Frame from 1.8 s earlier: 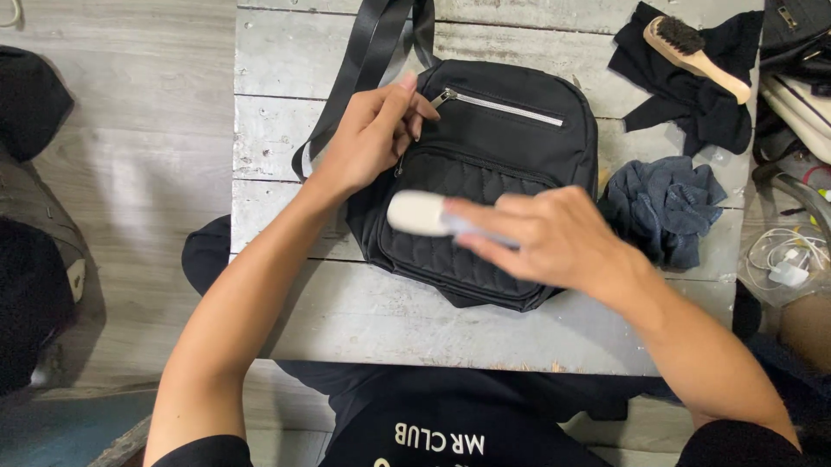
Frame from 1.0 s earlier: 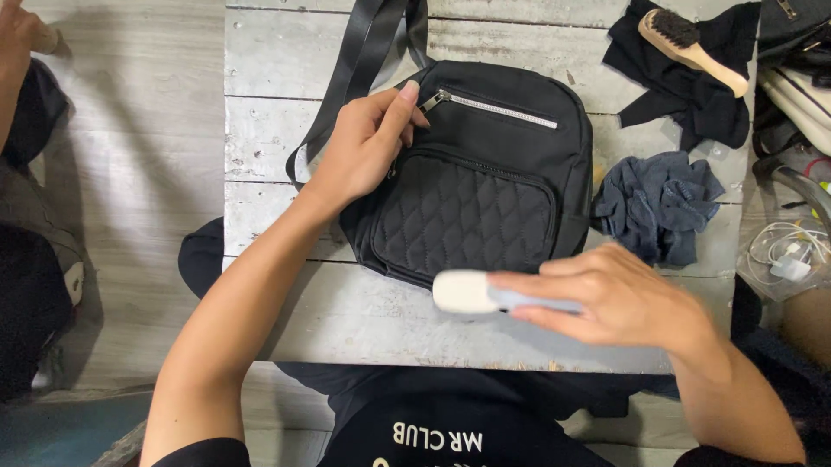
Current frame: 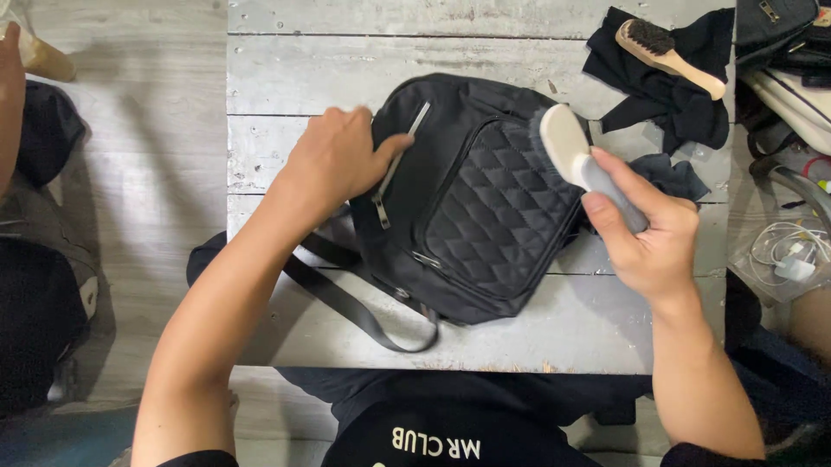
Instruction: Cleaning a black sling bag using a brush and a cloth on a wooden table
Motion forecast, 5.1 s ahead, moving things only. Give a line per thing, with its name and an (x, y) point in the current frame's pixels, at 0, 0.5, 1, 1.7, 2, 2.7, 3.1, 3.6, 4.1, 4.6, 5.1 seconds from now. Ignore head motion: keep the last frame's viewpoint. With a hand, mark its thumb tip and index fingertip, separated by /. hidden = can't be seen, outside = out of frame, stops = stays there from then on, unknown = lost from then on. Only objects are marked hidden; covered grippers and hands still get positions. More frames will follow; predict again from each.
black quilted bag: (467, 195) (469, 209) (471, 218) (466, 223) stops
white brush with grey handle: (587, 169) (459, 137) (409, 239) (507, 116) (511, 159) (469, 241) (420, 252) (426, 280) (531, 196) (501, 280) (531, 217)
left hand: (411, 135)/(357, 140) (383, 125)/(376, 129) (376, 117)/(375, 135) (387, 130)/(379, 125) (387, 129)/(380, 123) (387, 130)/(386, 124) (384, 130)/(387, 122) (385, 131)/(389, 121) (385, 131)/(391, 121) (388, 133)/(393, 125) (403, 148)/(409, 120)
right hand: (590, 199)/(599, 160) (457, 177)/(445, 142) (431, 239)/(407, 212) (502, 147)/(499, 112) (514, 187)/(509, 153) (490, 258)/(472, 223) (435, 256)/(413, 224) (447, 279)/(418, 248) (526, 233)/(521, 198) (524, 277)/(498, 246) (540, 235)/(532, 200)

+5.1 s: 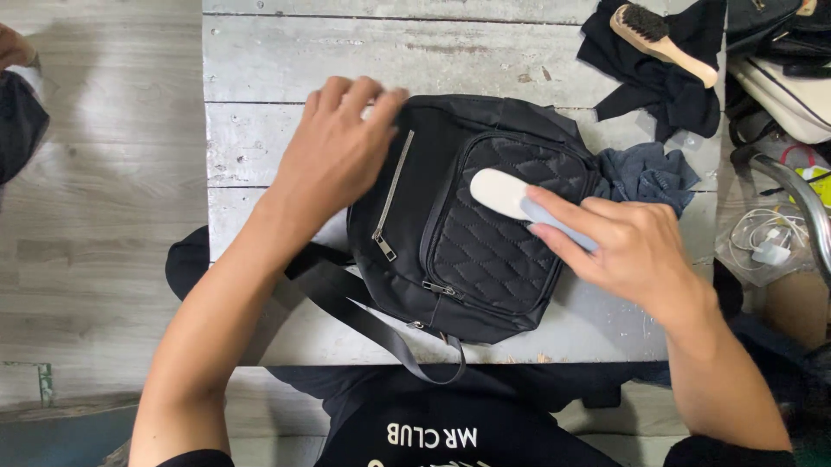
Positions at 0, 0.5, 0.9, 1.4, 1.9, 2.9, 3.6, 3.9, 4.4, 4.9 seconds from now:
black quilted bag: (465, 217) (473, 212) (470, 211) (430, 165) (408, 131) (406, 118) (404, 123) (404, 123) (404, 118) (405, 115)
white brush with grey handle: (532, 208) (531, 235) (531, 299) (577, 182) (481, 262) (491, 236) (510, 213) (514, 208) (469, 255) (564, 182)
left hand: (400, 136)/(406, 106) (466, 192)/(497, 151) (460, 195)/(491, 149) (413, 142)/(435, 92) (395, 139)/(378, 59) (440, 188)/(443, 94) (423, 141)/(438, 91) (425, 141)/(436, 89) (424, 134)/(429, 84) (459, 177)/(424, 104)
right hand: (541, 226)/(534, 191) (554, 256)/(540, 219) (558, 300)/(532, 260) (571, 226)/(569, 185) (503, 273)/(495, 241) (511, 243)/(506, 207) (502, 244)/(502, 215) (505, 239)/(505, 213) (487, 267)/(485, 230) (563, 210)/(579, 172)

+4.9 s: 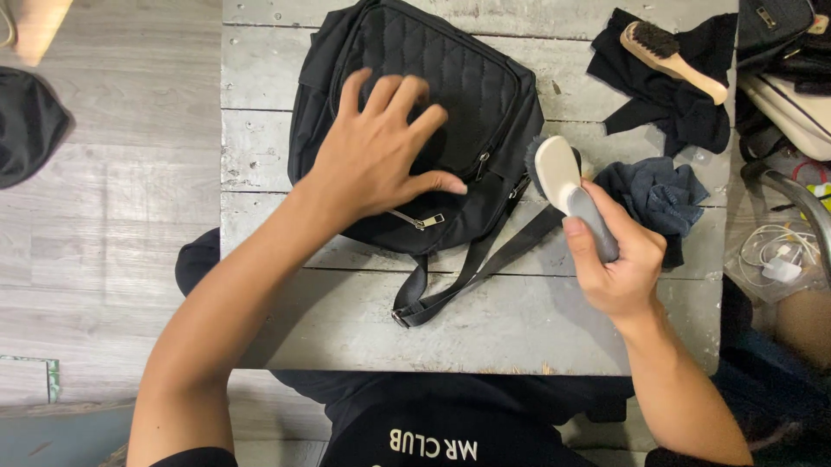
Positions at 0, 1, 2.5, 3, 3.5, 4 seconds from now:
black quilted bag: (415, 127) (375, 173) (381, 173) (377, 171) (405, 141) (396, 141)
white brush with grey handle: (571, 195) (467, 272) (555, 160) (546, 182) (564, 168) (470, 242)
left hand: (467, 188)/(434, 116) (427, 146)/(425, 76) (403, 109)/(393, 62) (401, 150)/(360, 83) (392, 70)/(334, 51) (394, 90)/(389, 54)
right hand: (570, 222)/(586, 185) (486, 285)/(476, 253) (547, 189)/(551, 147) (548, 206)/(553, 169) (562, 194)/(571, 157) (484, 256)/(485, 222)

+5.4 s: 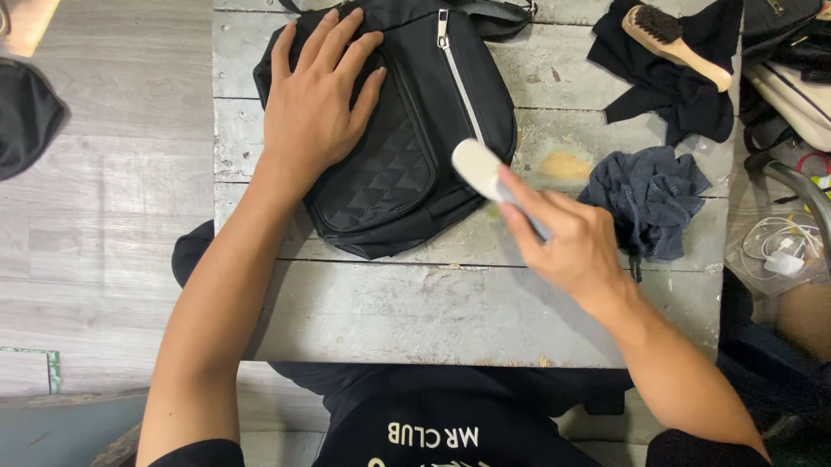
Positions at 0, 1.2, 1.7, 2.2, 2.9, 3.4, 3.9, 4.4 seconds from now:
white brush with grey handle: (501, 189) (460, 220) (503, 307) (490, 316) stops
blue-grey cloth: (647, 200) (647, 200) (647, 200) (593, 184) (491, 179) (471, 98) (490, 165) (475, 90)
left hand: (381, 70)/(377, 37) (410, 208)/(445, 128) (479, 311)/(472, 285) (448, 205)/(448, 168) (404, 143)/(403, 90) (410, 153)/(408, 96) (413, 150)/(393, 86) (418, 154)/(397, 90)
right hand: (497, 218)/(496, 182) (469, 244)/(474, 214) (629, 160)/(672, 109) (564, 170)/(575, 148) (445, 187)/(439, 177) (440, 93)/(435, 84) (452, 179)/(440, 166) (434, 110)/(424, 94)

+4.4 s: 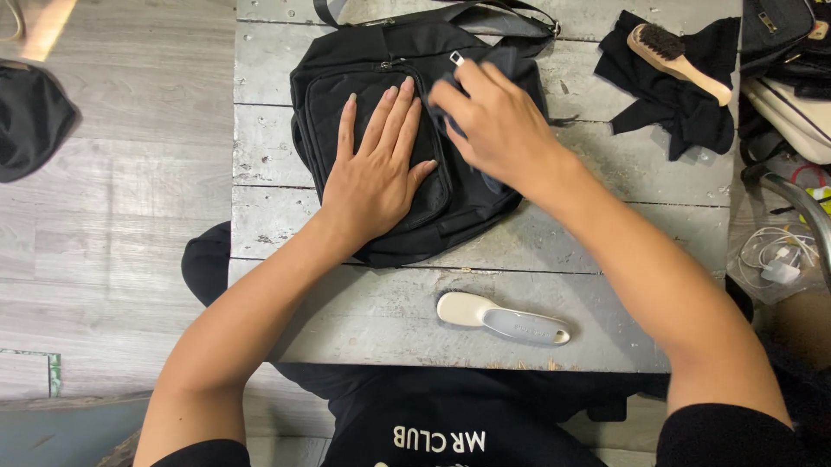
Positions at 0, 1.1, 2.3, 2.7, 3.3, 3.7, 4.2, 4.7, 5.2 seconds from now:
black quilted bag: (410, 134) (414, 102) (409, 111) (404, 116) (412, 111) (428, 62) (411, 127) (444, 141) (445, 131)
blue-grey cloth: (496, 101) (516, 259) (515, 92) (510, 106) (642, 105) (653, 109) (646, 114) stops
left hand: (435, 162)/(417, 100) (387, 155)/(434, 132) (446, 145)/(463, 106) (438, 137)/(454, 93) (476, 215)/(467, 157) (421, 128)/(410, 93) (305, 101)/(336, 122) (425, 140)/(385, 72) (288, 32)/(264, 9)
right hand: (451, 120)/(443, 104) (484, 221)/(492, 216) (503, 51)/(495, 22) (505, 92)/(497, 61) (628, 125)/(636, 102) (623, 143)/(634, 93) (611, 147)/(621, 96) (567, 159)/(567, 146) (572, 301)/(548, 276)

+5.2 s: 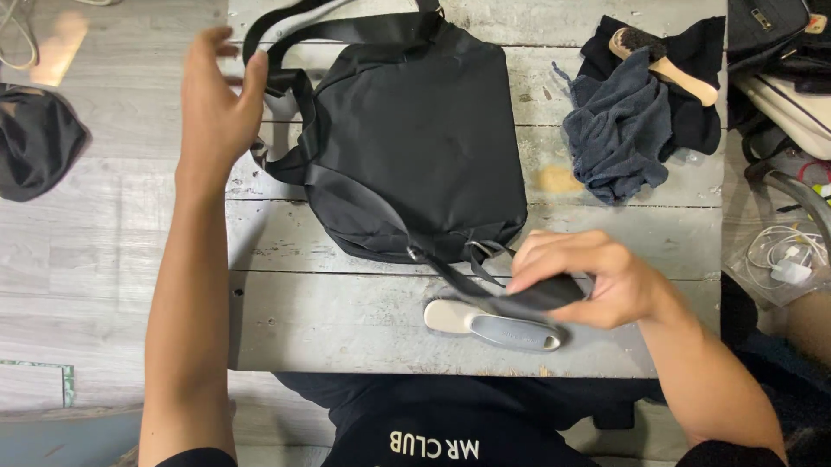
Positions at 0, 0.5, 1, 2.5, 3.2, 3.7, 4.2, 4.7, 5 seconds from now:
black quilted bag: (415, 145) (414, 148) (416, 146) (455, 183) (453, 184) (461, 182) (461, 184) stops
white brush with grey handle: (491, 326) (491, 326) (580, 354) (462, 121) (448, 137) (454, 253) (564, 158) (543, 271) (559, 283)
left hand: (265, 55)/(243, 34) (408, 297)/(403, 274) (369, 364)/(342, 307) (358, 175)/(361, 128) (354, 179)/(359, 130) (373, 185)/(378, 137) stops
right hand: (546, 311)/(520, 285) (472, 359)/(498, 277) (603, 379)/(592, 337) (456, 157)/(437, 134) (446, 169)/(427, 140) (472, 249)/(440, 225) (559, 195)/(547, 165) (568, 277)/(534, 247) (583, 290)/(551, 259)

